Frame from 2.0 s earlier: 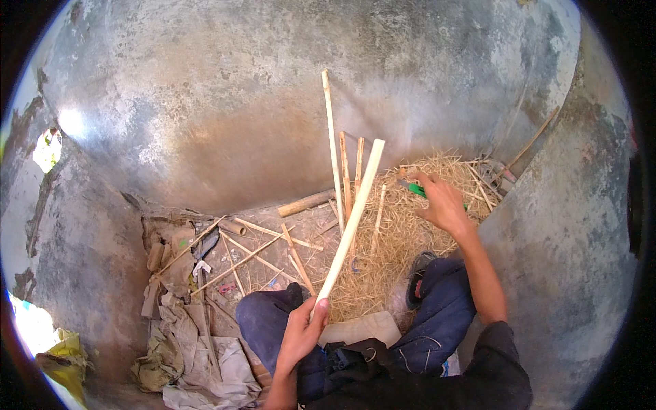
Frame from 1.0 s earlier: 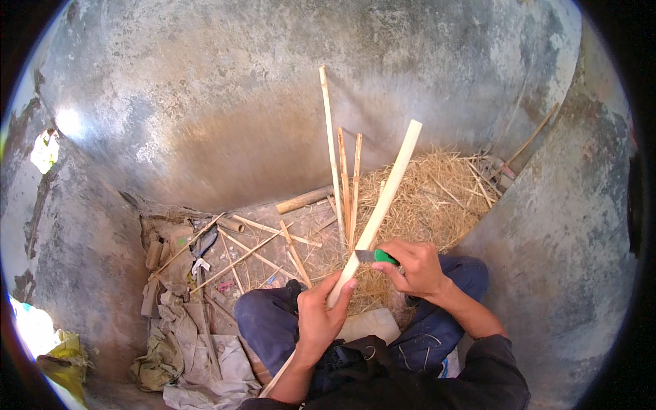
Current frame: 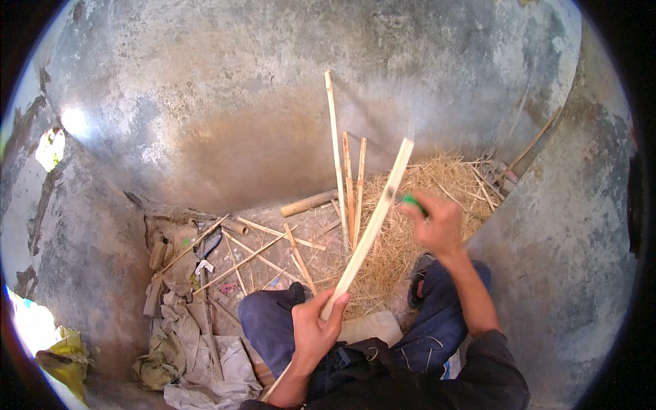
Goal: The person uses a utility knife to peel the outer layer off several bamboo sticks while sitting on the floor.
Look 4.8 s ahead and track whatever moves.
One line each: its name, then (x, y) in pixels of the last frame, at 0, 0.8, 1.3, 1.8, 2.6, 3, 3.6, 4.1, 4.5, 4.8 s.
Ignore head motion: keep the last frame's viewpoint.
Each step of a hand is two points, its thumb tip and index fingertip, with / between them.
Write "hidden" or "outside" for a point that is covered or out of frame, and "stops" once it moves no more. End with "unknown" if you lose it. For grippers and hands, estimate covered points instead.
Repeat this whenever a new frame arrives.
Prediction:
long pale bamboo strip: (354, 266) (349, 261) (351, 266) (354, 285) (380, 284) (379, 285) (384, 283) stops
green utility knife: (412, 202) (381, 255) (388, 235) (430, 176) (426, 228) (427, 229) (420, 232) (420, 236) (419, 236) (425, 234)
left hand: (346, 294)/(341, 289) (341, 288)/(344, 287) (348, 290)/(342, 285) (345, 317)/(340, 315) (393, 364)/(403, 339) outside outside outside (500, 402)/(523, 402) (470, 343)/(481, 312)
right hand: (397, 211)/(405, 202) (372, 261)/(377, 249) (376, 245)/(383, 233) (424, 174)/(427, 178) (414, 214)/(410, 223) (414, 214)/(410, 224) (403, 226)/(400, 233) (403, 228)/(400, 235) (402, 229)/(399, 236) (410, 225)/(406, 232)

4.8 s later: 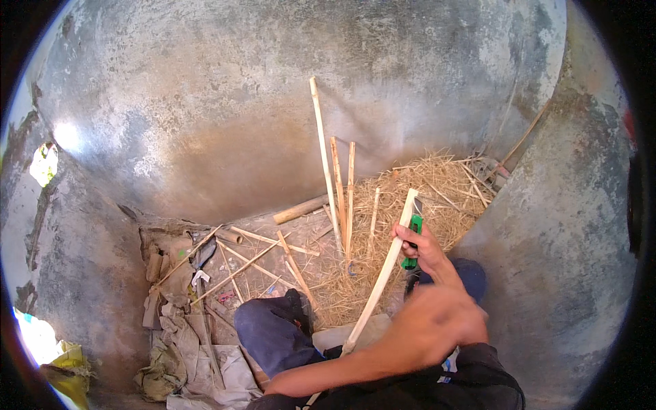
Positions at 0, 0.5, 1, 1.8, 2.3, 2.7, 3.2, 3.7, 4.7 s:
long pale bamboo strip: (378, 288) (367, 266) (365, 260) (349, 277) (356, 263) (350, 271) (343, 295) (348, 265) (354, 270)
green utility knife: (413, 236) (417, 216) (381, 271) (392, 244) (368, 275) (382, 247) (448, 175) (364, 282) (387, 256)
left hand: (463, 344)/(472, 313) (361, 290)/(364, 289) (354, 287)/(355, 284) (338, 297)/(345, 301) (346, 288)/(351, 287) (340, 295)/(349, 299) (328, 324)/(335, 329) (350, 292)/(347, 293) (344, 300)/(351, 314)
right hand: (398, 228)/(394, 235) (415, 211)/(401, 215) (370, 279)/(378, 264) (385, 248)/(389, 241) (360, 283)/(366, 271) (375, 254)/(383, 244) (436, 173)/(436, 174) (355, 290)/(362, 278) (376, 262)/(384, 253)

